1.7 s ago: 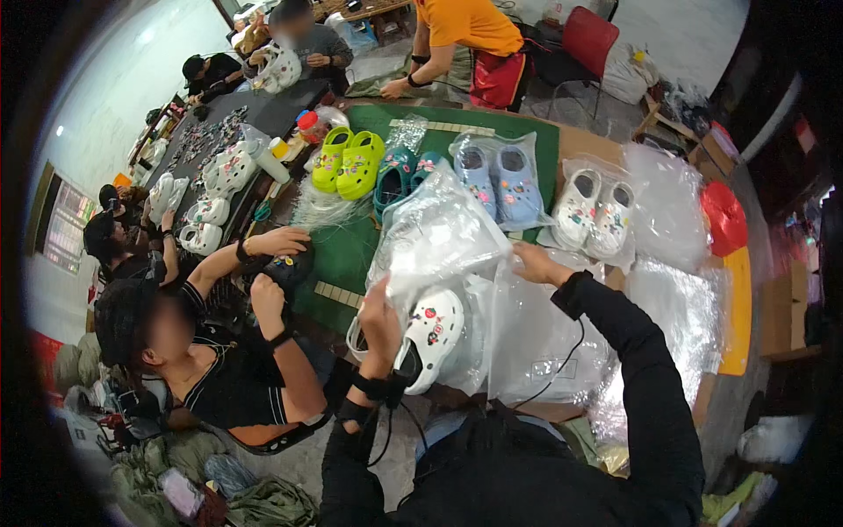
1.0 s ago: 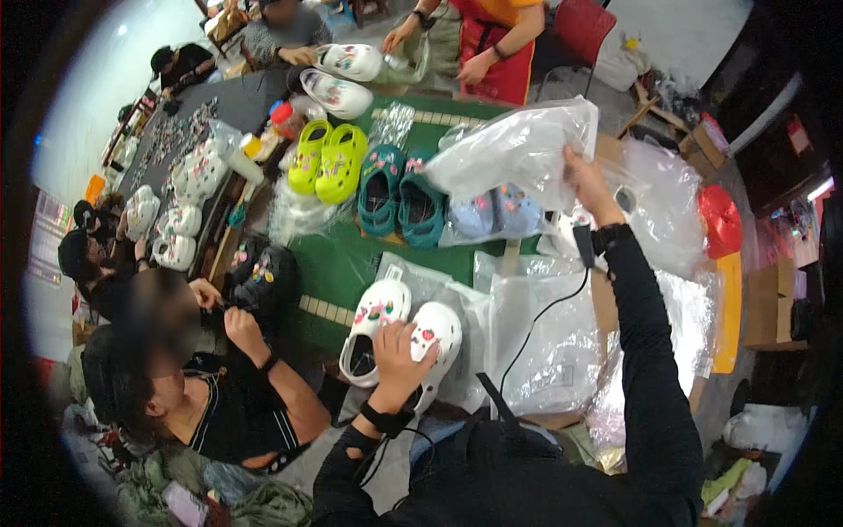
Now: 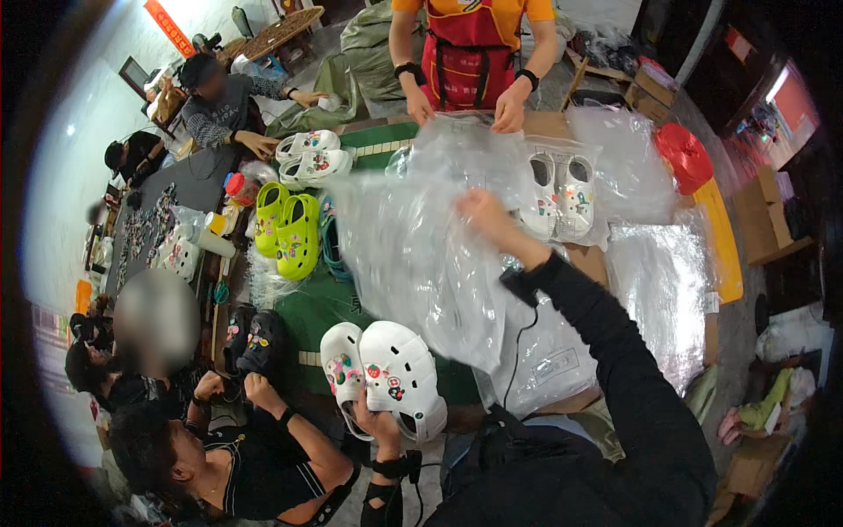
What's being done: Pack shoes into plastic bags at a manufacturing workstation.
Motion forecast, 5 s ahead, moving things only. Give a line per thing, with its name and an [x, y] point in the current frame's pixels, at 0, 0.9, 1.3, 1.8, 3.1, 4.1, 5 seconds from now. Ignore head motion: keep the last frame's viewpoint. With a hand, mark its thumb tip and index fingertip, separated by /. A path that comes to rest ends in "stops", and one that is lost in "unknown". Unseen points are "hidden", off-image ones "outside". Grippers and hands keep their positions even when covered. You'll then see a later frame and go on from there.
pair of white clogs with charms: [382, 378] [415, 363] [482, 345] [546, 321] [595, 339] [574, 360] [577, 352]
clear plastic bag: [419, 263] [545, 330] [545, 330] [545, 330] [518, 333] [541, 343] [529, 310]
left hand: [383, 397]/[372, 379] [402, 375]/[394, 359] [457, 355]/[453, 335] [544, 343]/[533, 317] [495, 378]/[503, 363] [476, 342]/[494, 331] [481, 377]/[489, 363]
right hand: [462, 208]/[464, 211] [551, 200]/[537, 204] [591, 354]/[578, 358] [556, 366]/[559, 358] [603, 353]/[603, 337] [414, 464]/[415, 450] [566, 379]/[581, 375]

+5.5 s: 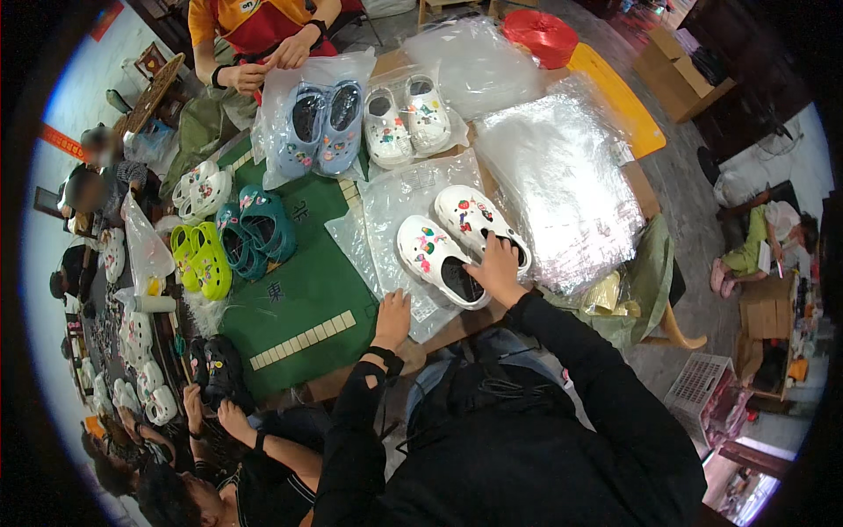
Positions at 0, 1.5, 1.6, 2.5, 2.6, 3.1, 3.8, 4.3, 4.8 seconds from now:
pair of white clogs with charms: [462, 244] [465, 320] [470, 317] [482, 296] [482, 297] [470, 292] [451, 290] [423, 287] [430, 293]
clear plastic bag: [419, 231] [391, 231] [395, 231] [388, 244] [381, 245] [378, 253] [380, 246] [359, 255] [368, 261]
left hand: [406, 311]/[407, 296] [390, 295]/[383, 287] [381, 301]/[363, 281] [412, 312]/[414, 281] [411, 317]/[414, 283] [419, 322]/[416, 289] [400, 319]/[395, 317] [420, 338]/[415, 332] [429, 332]/[417, 325]
right hand: [471, 265]/[490, 236] [453, 322]/[458, 306] [451, 320]/[456, 304] [491, 294]/[502, 288] [493, 293]/[503, 287] [486, 287]/[498, 282] [461, 286]/[474, 284] [447, 300]/[448, 290] [466, 225]/[460, 218]

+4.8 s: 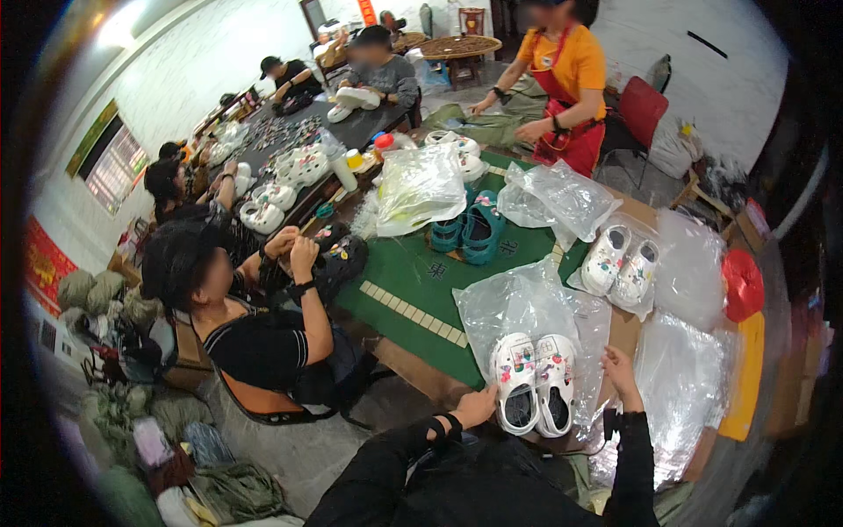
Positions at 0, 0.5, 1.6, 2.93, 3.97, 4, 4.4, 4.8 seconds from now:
pair of white clogs with charms: [533, 382] [535, 381] [539, 345] [579, 335] [621, 302] [623, 295] [635, 274] [635, 270]
pair of black clogs with charms: [337, 257] [337, 257] [337, 257] [337, 257] [463, 329] stops
clear plastic bag: [516, 323] [524, 330] [540, 337] [581, 344] [626, 295] [627, 292] [636, 274] [636, 268]
left hand: [494, 404]/[493, 392] [497, 402]/[493, 400] [482, 346]/[477, 351] [575, 390]/[586, 384] [464, 341]/[461, 319] [465, 342]/[461, 321] stops
right hand: [594, 368]/[593, 361] [581, 378]/[583, 377] [588, 356]/[591, 361] [605, 356]/[599, 359] [685, 270]/[683, 273] [688, 266]/[685, 270] [687, 246]/[684, 249] [690, 229]/[685, 232]

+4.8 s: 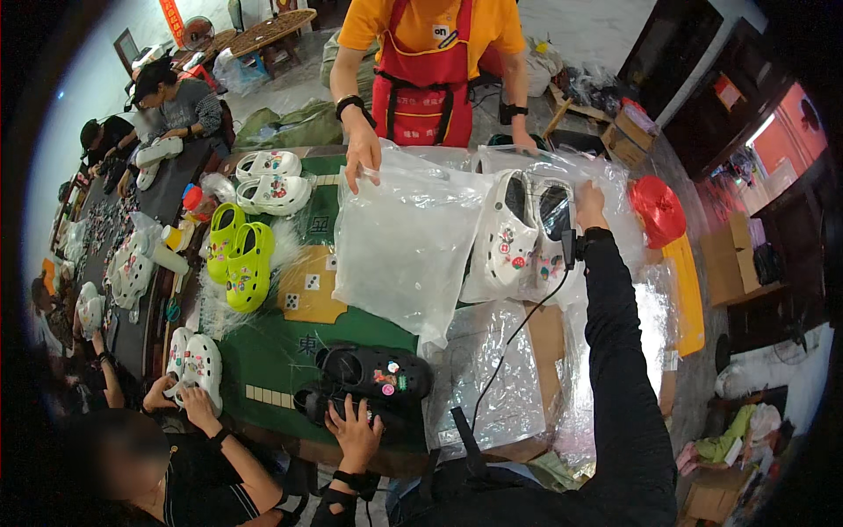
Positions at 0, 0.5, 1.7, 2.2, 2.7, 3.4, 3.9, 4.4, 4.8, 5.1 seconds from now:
pair of white clogs with charms: [527, 235] [523, 251] [532, 241] [543, 244] stops
pair of black clogs with charms: [365, 386] [365, 389] [369, 388] [365, 396] [365, 389] [359, 388] [360, 389] [355, 404] stops
clear plastic bag: [527, 231] [525, 245] [533, 238] [543, 241] stops
clear plastic bag: hidden hidden hidden [461, 216] [461, 216] [442, 207] [432, 210] [364, 376] [436, 505] [543, 483]
left hand: [376, 420]/[364, 403] [375, 421]/[362, 404] [388, 426]/[368, 402] [399, 435]/[392, 415] [394, 438]/[393, 417] [394, 442]/[392, 419] [400, 441]/[395, 417] [420, 442]/[391, 405] [464, 449]/[425, 403] [495, 438]/[467, 397]
right hand: [587, 178]/[581, 182] [553, 203]/[575, 194] [519, 298]/[523, 261] [506, 301]/[521, 268] [460, 270]/[462, 265] [462, 253]/[462, 240] [449, 247]/[454, 247] [421, 381]/[409, 374] [464, 442]/[448, 417] [584, 461]/[568, 400]

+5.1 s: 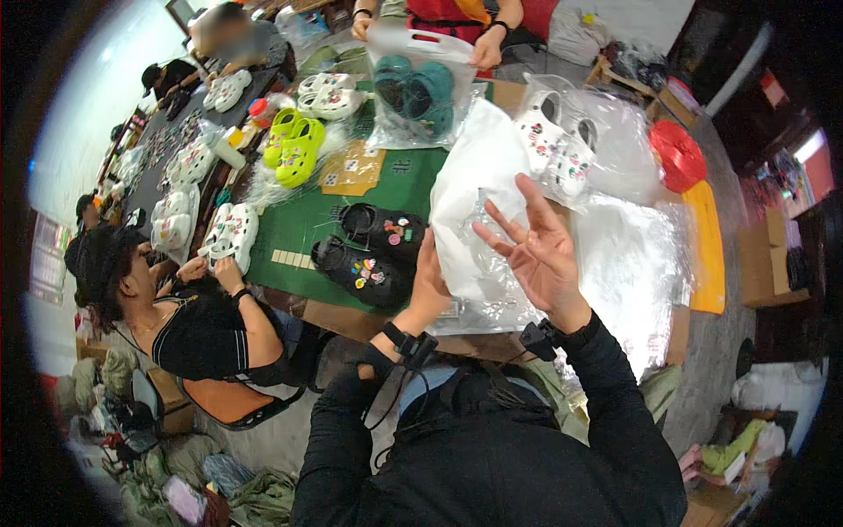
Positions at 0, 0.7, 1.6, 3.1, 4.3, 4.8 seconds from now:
pair of black clogs with charms: [369, 253] [369, 253] [369, 253] [373, 249] [403, 240] [434, 246]
clear plastic bag: [477, 211] [473, 273] [475, 255] [435, 89] [434, 122] [434, 122]
left hand: [476, 283]/[455, 235] [408, 253]/[419, 251] [412, 270]/[408, 251] [347, 252]/[336, 241] [366, 250]/[363, 249] [406, 273]/[410, 259]
right hand: [533, 230]/[519, 178] [514, 285]/[513, 276] [530, 257]/[536, 254] [435, 107]/[441, 100] [448, 234]/[443, 232] [470, 295]/[474, 277]

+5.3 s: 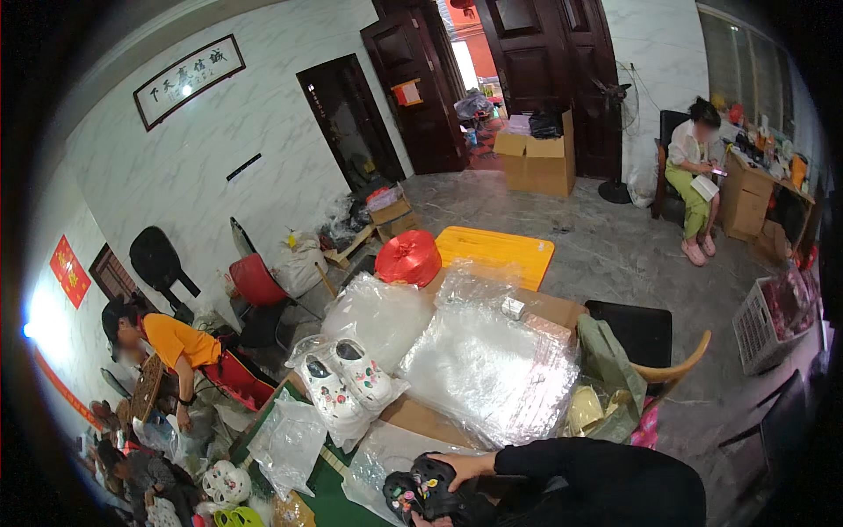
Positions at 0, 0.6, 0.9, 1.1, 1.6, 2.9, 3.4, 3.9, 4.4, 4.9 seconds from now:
pair of black clogs with charms: [432, 493] [430, 491] [435, 487] [435, 489] [429, 489] [498, 452] [505, 489] [474, 494] [477, 492] [481, 488]
left hand: [421, 509]/[434, 499] [415, 524]/[424, 520] outside outside outside outside/[458, 515] [442, 511]/[437, 512] [409, 492]/[410, 493] [405, 491]/[405, 489] [421, 508]/[419, 500]
right hand: [451, 490]/[425, 454] [446, 495]/[452, 490] [450, 515]/[452, 505] [457, 514]/[447, 502] [430, 506]/[429, 498] [525, 447]/[513, 444] [526, 472]/[515, 479] [506, 477]/[492, 487] [506, 477]/[493, 486] [504, 472]/[493, 478]

